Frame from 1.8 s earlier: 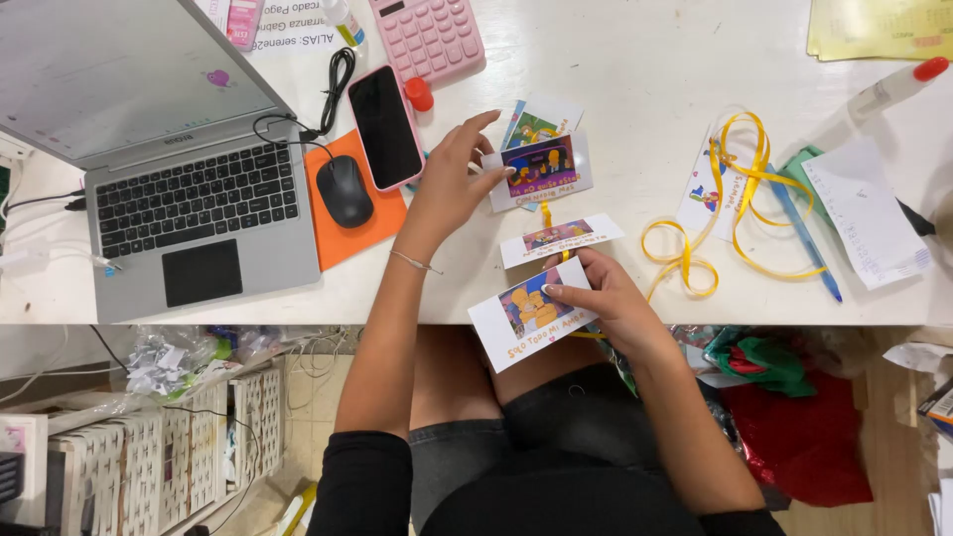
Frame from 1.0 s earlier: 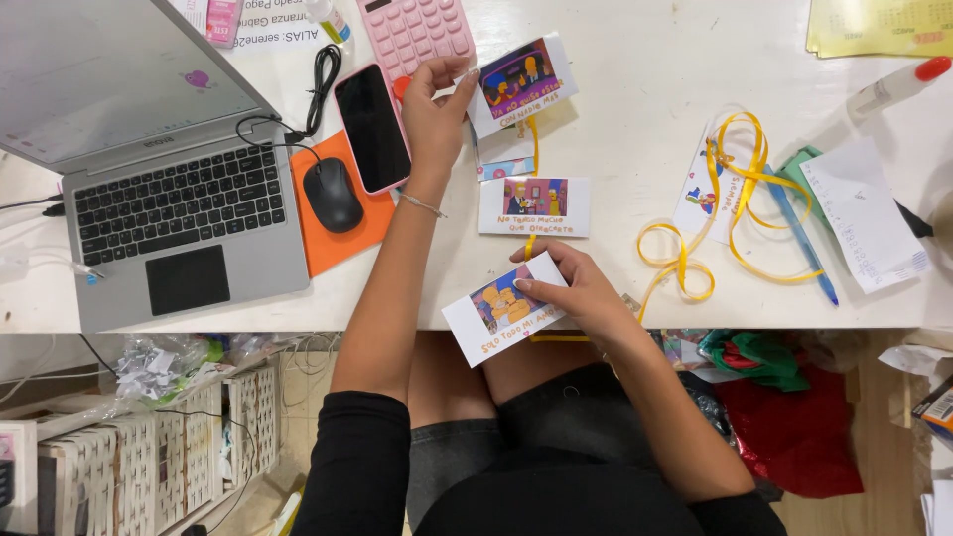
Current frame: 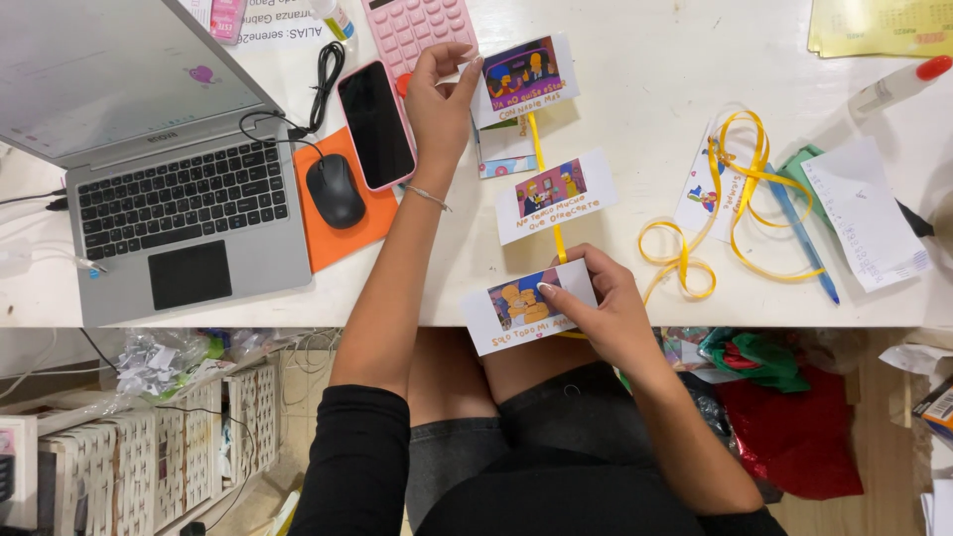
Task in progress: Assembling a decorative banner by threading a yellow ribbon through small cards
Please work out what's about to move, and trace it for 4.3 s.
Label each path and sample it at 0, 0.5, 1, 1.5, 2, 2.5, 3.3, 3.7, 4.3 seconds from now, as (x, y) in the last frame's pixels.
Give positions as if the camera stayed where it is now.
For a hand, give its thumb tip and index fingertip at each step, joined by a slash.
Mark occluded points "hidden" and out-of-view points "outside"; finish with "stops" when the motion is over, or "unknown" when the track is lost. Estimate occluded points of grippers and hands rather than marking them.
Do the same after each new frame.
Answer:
white card with blue cartoon picture, 'Solo todo mi amor': (530, 307) (519, 305) (522, 327) (520, 352) (527, 368) (576, 343) (551, 319) (581, 273) (609, 245)
white card with pink cartoon picture, 'No tengo mucho que ofrecerte': (554, 195) (529, 204) (532, 221) stops
white card with purple cartoon picture, 'Con nadie mas': (523, 79) (512, 87) (518, 109) stops
long yellow ribbon: (560, 246) (537, 250) (542, 268) (532, 291) (526, 304) (521, 312) (545, 356) (536, 349) (512, 261)
left hand: (478, 61)/(468, 53) (467, 72)/(462, 64) (492, 170)/(489, 163) (505, 280)/(519, 279) (516, 281)/(526, 253) (522, 314)/(521, 284) (558, 366)/(548, 336) (545, 355)/(549, 338) (514, 269)/(520, 257)
right hand: (541, 288)/(552, 280) (528, 283)/(535, 272) (535, 311)/(533, 287) (528, 335)/(522, 306) (533, 350)/(517, 313) (587, 328)/(583, 302) (567, 325)/(574, 293) (594, 285)/(605, 270) (624, 255)/(627, 245)

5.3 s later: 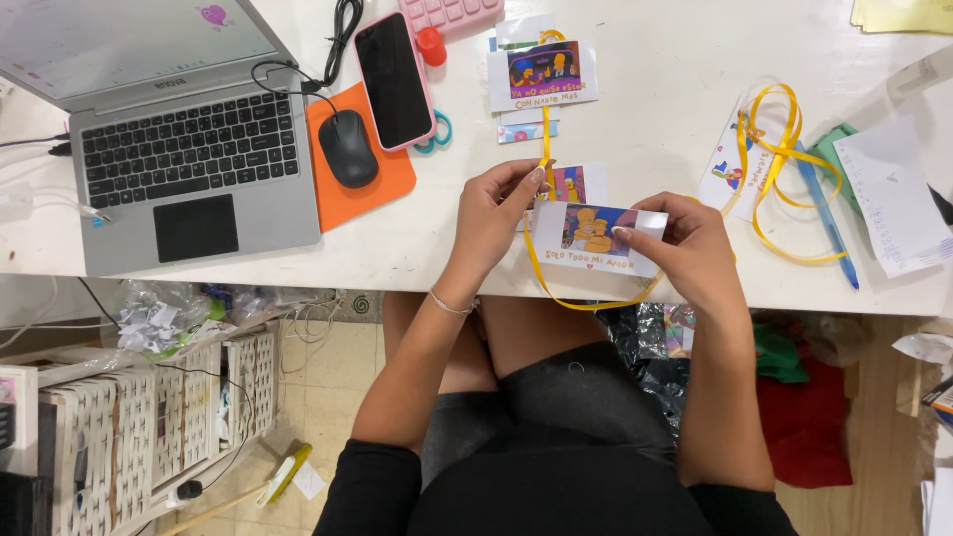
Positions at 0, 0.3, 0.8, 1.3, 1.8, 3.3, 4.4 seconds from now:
white card with blue cartoon picture, 'Solo todo mi amor': (599, 238) (588, 234) (558, 196) (555, 187) (549, 183) (564, 180) (563, 180)
long yellow ribbon: (543, 173) (540, 169) (536, 165) (528, 206) (540, 220) (548, 221) (544, 207)
left hand: (541, 174)/(547, 164) (536, 170)/(542, 164) (533, 168)/(539, 162) (527, 201)/(527, 204) (536, 222)/(519, 152) (544, 221)/(543, 154) (542, 196)/(537, 140)
right hand: (612, 238)/(620, 220) (596, 232)/(605, 209) (578, 193)/(587, 168) (576, 178)/(599, 145) (573, 173)/(598, 141) (591, 210)/(582, 146) (580, 212)/(568, 175)

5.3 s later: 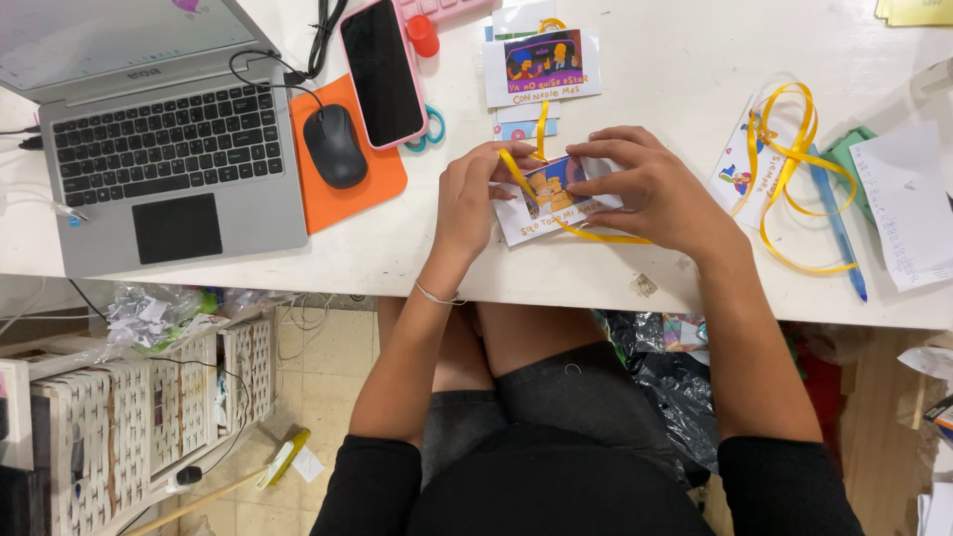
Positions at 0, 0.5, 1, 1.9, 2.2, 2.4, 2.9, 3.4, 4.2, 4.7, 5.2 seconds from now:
white card with blue cartoon picture, 'Solo todo mi amor': (557, 195) (560, 193) (604, 173) (559, 212) (559, 199) (563, 197) (564, 216) (567, 273) (617, 130) stops
long yellow ribbon: (514, 168) (506, 167) (509, 207) (580, 340) (573, 353) (571, 346) (570, 332) (573, 340) (567, 315) (562, 286) (561, 294)
left hand: (492, 153)/(533, 150) (489, 161)/(491, 130) (498, 163)/(511, 145) (590, 378)/(604, 366) (583, 388)/(599, 362) (570, 378)/(594, 353) (556, 359)/(573, 338) (574, 381)/(577, 349) (527, 268)/(539, 237) (529, 240)/(555, 221) (530, 241)/(554, 226)
right hand: (581, 221)/(567, 190) (584, 217)/(570, 187) (632, 204)/(625, 164) (586, 252)/(585, 203) (583, 234)/(574, 187) (582, 238)/(579, 185) (595, 264)/(596, 207) (591, 310)/(584, 268) (616, 179)/(646, 147) (558, 278)/(567, 275) (561, 283)/(575, 264)

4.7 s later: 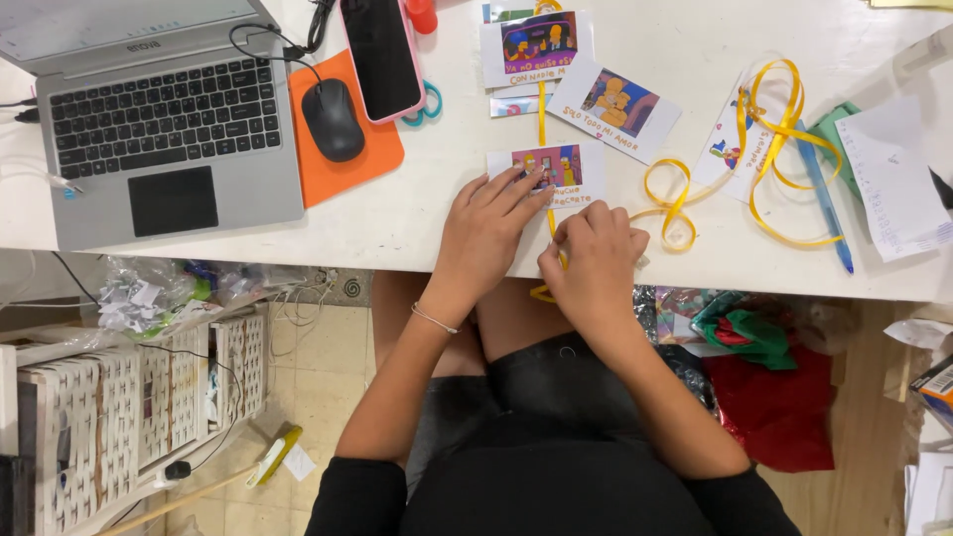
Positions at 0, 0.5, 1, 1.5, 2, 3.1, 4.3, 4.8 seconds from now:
long yellow ribbon: (558, 250) (557, 252) (550, 255) (546, 264) (561, 264) (540, 298) (533, 183) (534, 164)
left hand: (526, 209)/(552, 189) (527, 211)/(551, 196) (527, 213)/(550, 197) (525, 215)/(549, 197) (526, 216)/(548, 196) (525, 214)/(545, 180) (521, 198)/(533, 211) (525, 191)/(536, 205)
right hand: (555, 249)/(563, 246) (557, 249)/(571, 232) (548, 254)/(542, 255) (560, 240)/(541, 239) (561, 237)/(545, 245) (548, 303)/(535, 297) (605, 178)/(605, 142) (625, 144)/(658, 83)

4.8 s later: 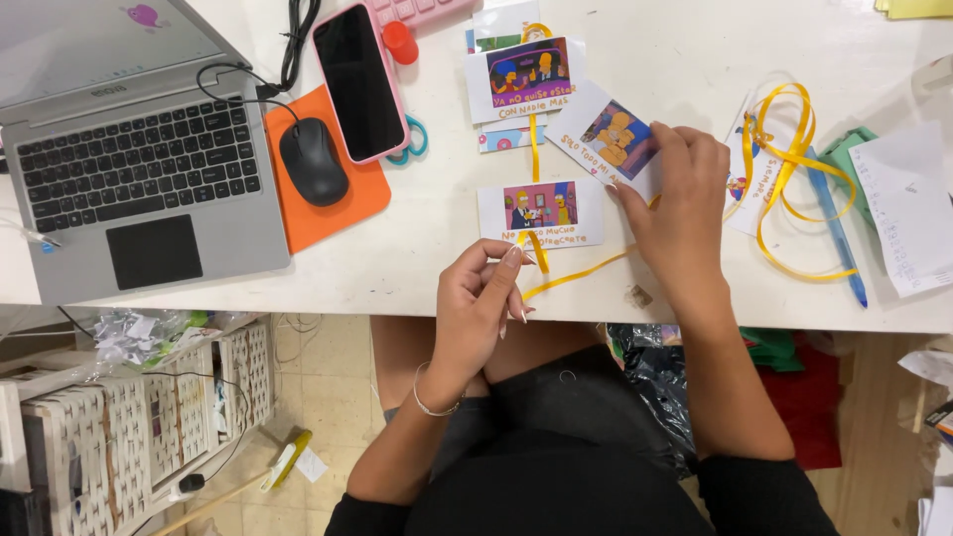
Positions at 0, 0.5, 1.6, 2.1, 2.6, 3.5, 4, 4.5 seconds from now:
white card with blue cartoon picture, 'Solo todo mi amor': (608, 141) (575, 173) (607, 251) (545, 236) (535, 214) stops
long yellow ribbon: (524, 243) (520, 261) (493, 251) (514, 227) (519, 226) (531, 233) (528, 229) (528, 226)
left hand: (517, 252)/(529, 262) (509, 270)/(523, 276) (484, 261)/(491, 263) (504, 233)/(512, 231) (511, 233)/(519, 234) (524, 239)/(529, 240) stops
right hand: (623, 186)/(656, 126) (603, 186)/(610, 155) (636, 251)/(642, 236) (563, 237)/(562, 217) (561, 212)/(564, 196) (569, 203)/(580, 181) (568, 207)/(579, 175) (569, 254)/(563, 188)

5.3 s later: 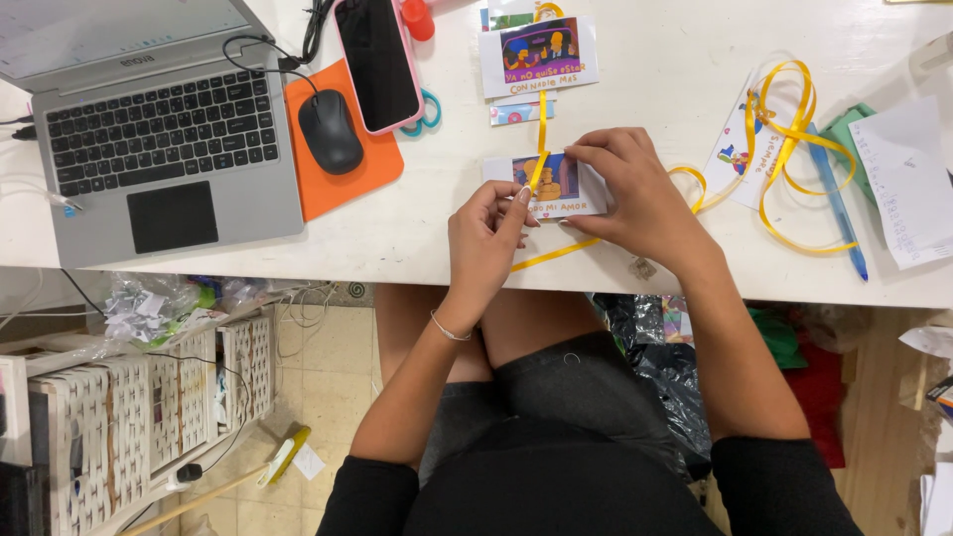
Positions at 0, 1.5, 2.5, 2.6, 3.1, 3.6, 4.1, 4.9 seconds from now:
long yellow ribbon: (533, 186) (519, 163) (533, 153) (535, 152) (539, 151) (538, 152) (545, 134) (545, 143)
left hand: (526, 192)/(531, 196) (511, 171)/(517, 176) (526, 152)/(533, 156) (529, 153)/(536, 157) (534, 151)/(539, 158) (531, 158)/(538, 153) (538, 137)/(545, 128) (541, 149)/(546, 146)
right hand: (569, 220)/(566, 157) (565, 220)/(571, 158) (566, 219)/(568, 159) (565, 219)/(563, 156) (563, 217)/(557, 176) stops

